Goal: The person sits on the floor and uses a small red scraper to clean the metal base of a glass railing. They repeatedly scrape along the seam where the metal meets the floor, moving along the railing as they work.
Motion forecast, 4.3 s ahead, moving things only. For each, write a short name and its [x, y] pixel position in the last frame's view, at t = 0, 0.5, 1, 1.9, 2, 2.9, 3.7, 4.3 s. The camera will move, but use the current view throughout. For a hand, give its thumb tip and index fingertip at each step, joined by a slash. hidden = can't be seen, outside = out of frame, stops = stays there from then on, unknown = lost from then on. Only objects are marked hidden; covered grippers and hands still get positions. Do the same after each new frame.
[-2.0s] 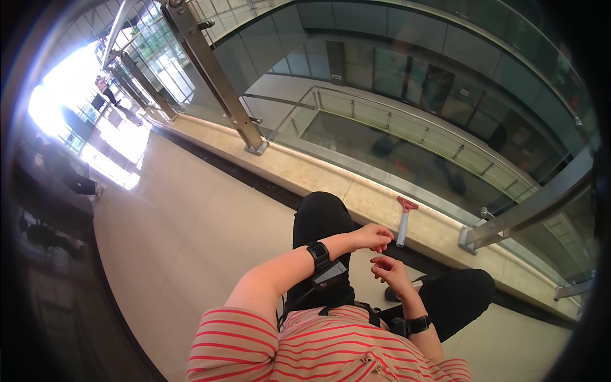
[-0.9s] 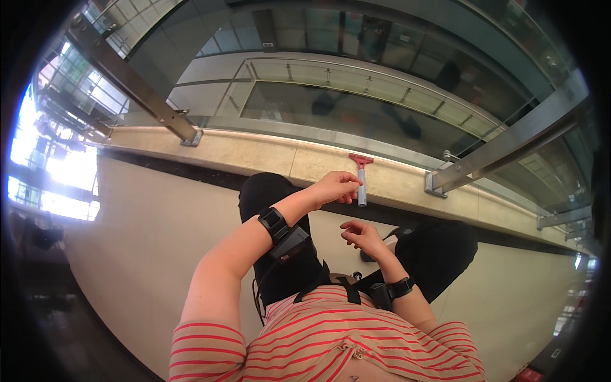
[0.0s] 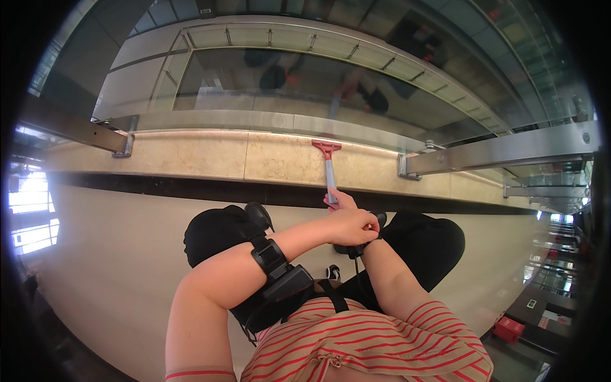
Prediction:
red scraper with gray handle: [328, 166] [330, 170] [333, 170] [361, 178] [364, 175] [382, 165] [390, 194] [388, 208]
left hand: [374, 237]/[374, 234] [382, 237]/[383, 233] [384, 234]/[384, 230] [387, 239]/[385, 236] [387, 239]/[385, 236] [398, 211]/[397, 211] [418, 146]/[421, 153] [429, 216]/[432, 212]
right hand: [330, 188]/[328, 193] [330, 183]/[335, 172] [335, 181]/[338, 170] [354, 185]/[359, 180] [359, 180]/[362, 175] [380, 162]/[370, 163] [386, 197]/[379, 202] [385, 208]/[380, 216]

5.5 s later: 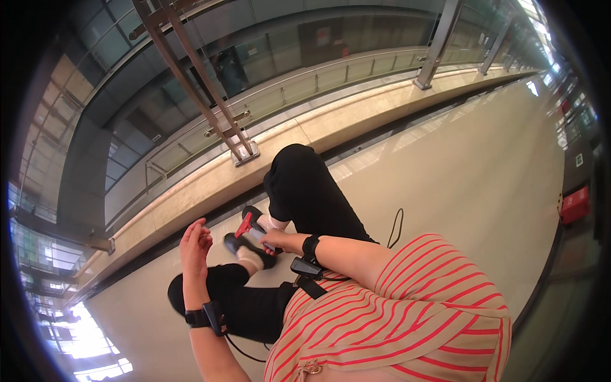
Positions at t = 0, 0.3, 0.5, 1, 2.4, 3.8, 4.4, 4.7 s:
red scraper with gray handle: [256, 232] [274, 215] [280, 210] [286, 170] [269, 155] [281, 140] [283, 139] [283, 133]
left hand: [198, 224]/[203, 219] [208, 200]/[214, 195] [225, 184]/[233, 181] [331, 165]/[334, 170] [296, 124]/[301, 122] [294, 112]/[299, 112] stops
right hand: [259, 241]/[262, 245] [270, 223]/[270, 228] [278, 212]/[279, 218] [289, 185]/[290, 185] [266, 159]/[267, 165] [278, 138]/[275, 144] [282, 136]/[278, 142] [284, 128]/[279, 134]

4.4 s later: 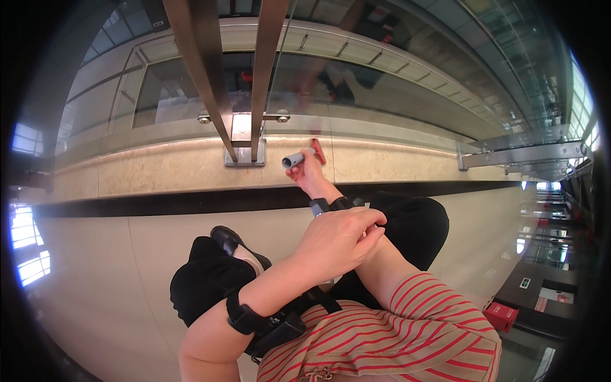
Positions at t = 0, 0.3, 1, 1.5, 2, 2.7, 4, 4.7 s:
red scraper with gray handle: [305, 155] [309, 148] [289, 187] [289, 164] [289, 155] [277, 197] [251, 195] [246, 198]
right hand: [305, 149]/[296, 156] [313, 141]/[303, 145] [287, 188]/[283, 196] [289, 170]/[286, 167] [290, 161]/[286, 159] [276, 206]/[274, 203] [251, 203]/[254, 207] [245, 207]/[247, 209]

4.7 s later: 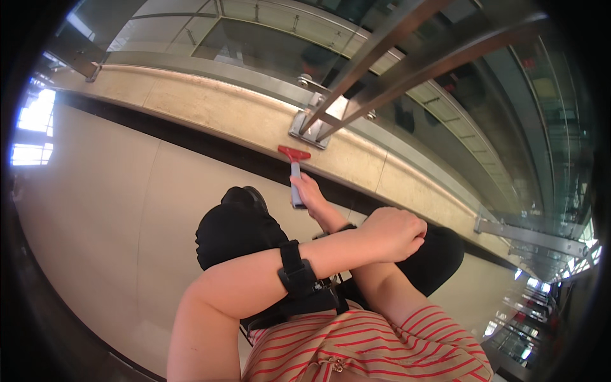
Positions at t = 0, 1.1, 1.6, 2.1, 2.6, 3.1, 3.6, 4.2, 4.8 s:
red scraper with gray handle: [295, 171] [303, 160] [314, 162] [321, 166] [327, 168] [325, 167] [320, 166] [305, 160] [292, 156]
left hand: [416, 242]/[413, 237] [418, 240]/[414, 238] [422, 239]/[418, 236] [428, 236]/[427, 233] [425, 235]/[422, 232] [421, 236]/[417, 233] [420, 237]/[417, 234] [425, 232]/[422, 231] [428, 234]/[425, 231]
right hand: [291, 178]/[290, 181] [318, 165]/[317, 163] [329, 166]/[328, 163] [333, 170]/[330, 167] [339, 172]/[336, 169] [336, 172]/[333, 168] [333, 172]/[331, 168] [318, 167]/[316, 163] [307, 163]/[305, 163]

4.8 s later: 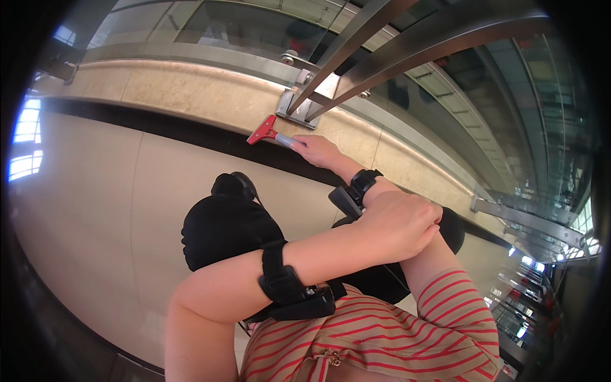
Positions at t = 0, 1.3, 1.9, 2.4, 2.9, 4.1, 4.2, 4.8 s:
red scraper with gray handle: [281, 138] [267, 161] [341, 130] [324, 189] [335, 194] [330, 206] [331, 205] [321, 214]
left hand: [430, 226]/[426, 222] [422, 204]/[416, 206] [428, 221]/[423, 216] [429, 222]/[424, 217] [396, 252]/[393, 244] [362, 190]/[355, 182] [359, 190]/[353, 183] [364, 245]/[356, 237]
right hand: [296, 145]/[294, 144] [273, 170]/[273, 177] [342, 137]/[338, 143] [330, 209]/[329, 217] [335, 214]/[333, 221] [333, 217]/[325, 220] [333, 219]/[325, 221] [319, 232]/[312, 234]

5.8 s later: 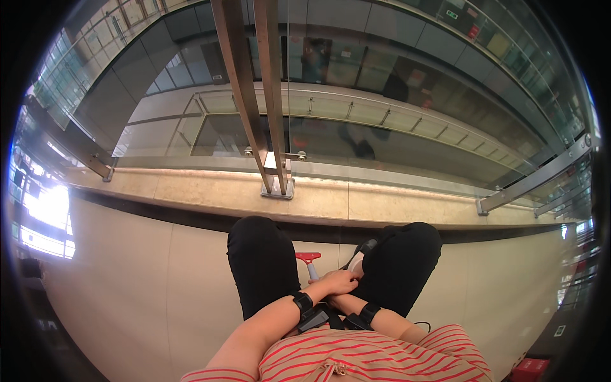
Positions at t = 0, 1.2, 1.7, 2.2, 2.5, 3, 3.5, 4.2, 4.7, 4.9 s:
red scraper with gray handle: [312, 270] [309, 270] [309, 257] [304, 195] [328, 213] [332, 215] [331, 224] [328, 222] [335, 219] [330, 213]
left hand: [356, 283]/[357, 280] [363, 282]/[363, 280] [377, 283]/[374, 288] [377, 196]/[377, 203] [374, 159]/[381, 169] [363, 169]/[391, 190] [339, 235]/[379, 247] [270, 210]/[299, 243] [159, 210]/[150, 252] [285, 164]/[293, 147]
right hand: [318, 296]/[310, 297] [316, 296]/[306, 296] [311, 273]/[309, 273] [321, 217]/[327, 221] [343, 219]/[340, 218] [350, 223]/[349, 220] [349, 227]/[350, 223] [344, 228]/[344, 224] [348, 224]/[342, 222] [341, 222]/[335, 218]

